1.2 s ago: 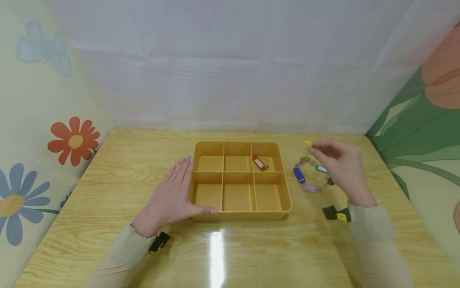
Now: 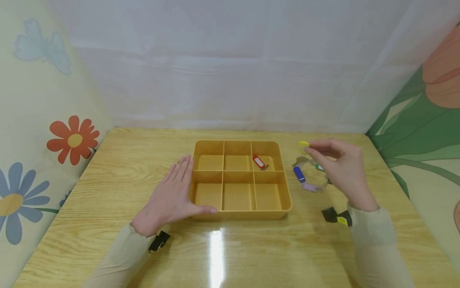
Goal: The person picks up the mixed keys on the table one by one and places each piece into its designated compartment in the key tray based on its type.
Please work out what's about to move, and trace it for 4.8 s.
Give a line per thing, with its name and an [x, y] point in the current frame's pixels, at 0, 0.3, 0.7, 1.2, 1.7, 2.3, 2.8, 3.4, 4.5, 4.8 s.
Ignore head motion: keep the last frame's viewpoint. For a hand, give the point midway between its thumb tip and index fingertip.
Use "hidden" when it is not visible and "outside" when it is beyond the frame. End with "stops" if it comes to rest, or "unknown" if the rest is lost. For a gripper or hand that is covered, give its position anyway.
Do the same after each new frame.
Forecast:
key with yellow tag: [303, 150] [302, 151] [301, 153] [298, 155] [296, 158] [293, 161] [289, 164] [285, 169] [277, 179] [274, 181]

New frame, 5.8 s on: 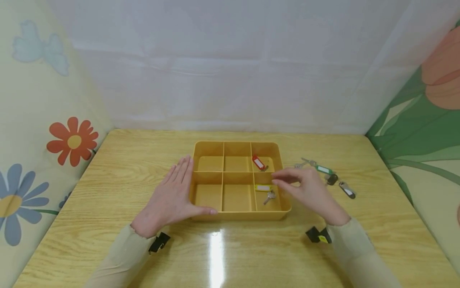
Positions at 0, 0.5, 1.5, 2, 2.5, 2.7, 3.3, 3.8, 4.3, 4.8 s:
right hand: [265, 180] [267, 178] [274, 172] [283, 167] [292, 162] [296, 159] [308, 153] [321, 146] [329, 141] [335, 136]

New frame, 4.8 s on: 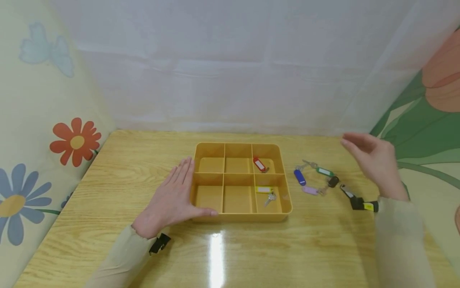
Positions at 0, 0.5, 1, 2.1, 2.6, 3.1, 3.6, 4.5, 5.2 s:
right hand: [336, 138] [339, 135] [335, 137] [328, 153] [325, 158] [322, 161] [320, 164] [319, 170] [318, 172]

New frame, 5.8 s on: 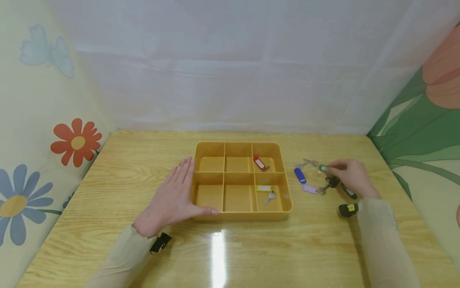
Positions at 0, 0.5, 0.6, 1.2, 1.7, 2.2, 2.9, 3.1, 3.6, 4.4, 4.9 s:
key with green tag: [320, 166] [321, 166] [322, 166] [325, 165] [327, 163] [327, 161] [330, 156] stops
right hand: [318, 168] [319, 165] [320, 165] [322, 161] [324, 158] [324, 156] [325, 152] stops

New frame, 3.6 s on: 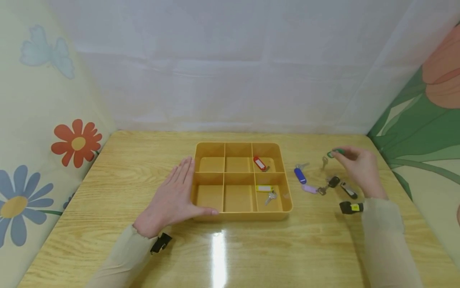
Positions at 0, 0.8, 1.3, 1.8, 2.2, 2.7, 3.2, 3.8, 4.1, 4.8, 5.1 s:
key with green tag: [330, 155] [329, 155] [329, 155] [328, 154] [327, 153] [326, 152] [326, 151] [324, 151] [323, 151] stops
right hand: [326, 152] [325, 151] [325, 151] [324, 149] [324, 148] [323, 148] [322, 147] [321, 146] stops

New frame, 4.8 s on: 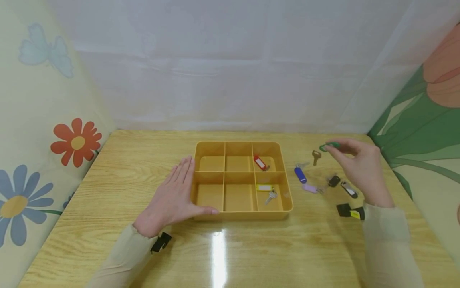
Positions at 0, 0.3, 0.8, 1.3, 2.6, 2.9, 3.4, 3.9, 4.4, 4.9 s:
key with green tag: [321, 150] [320, 150] [319, 150] [316, 151] [309, 152] [307, 153] [304, 154] [300, 154] [298, 154] [295, 152]
right hand: [319, 146] [318, 146] [317, 146] [313, 147] [306, 150] [305, 151] [302, 152] [298, 153] [296, 152] [293, 150]

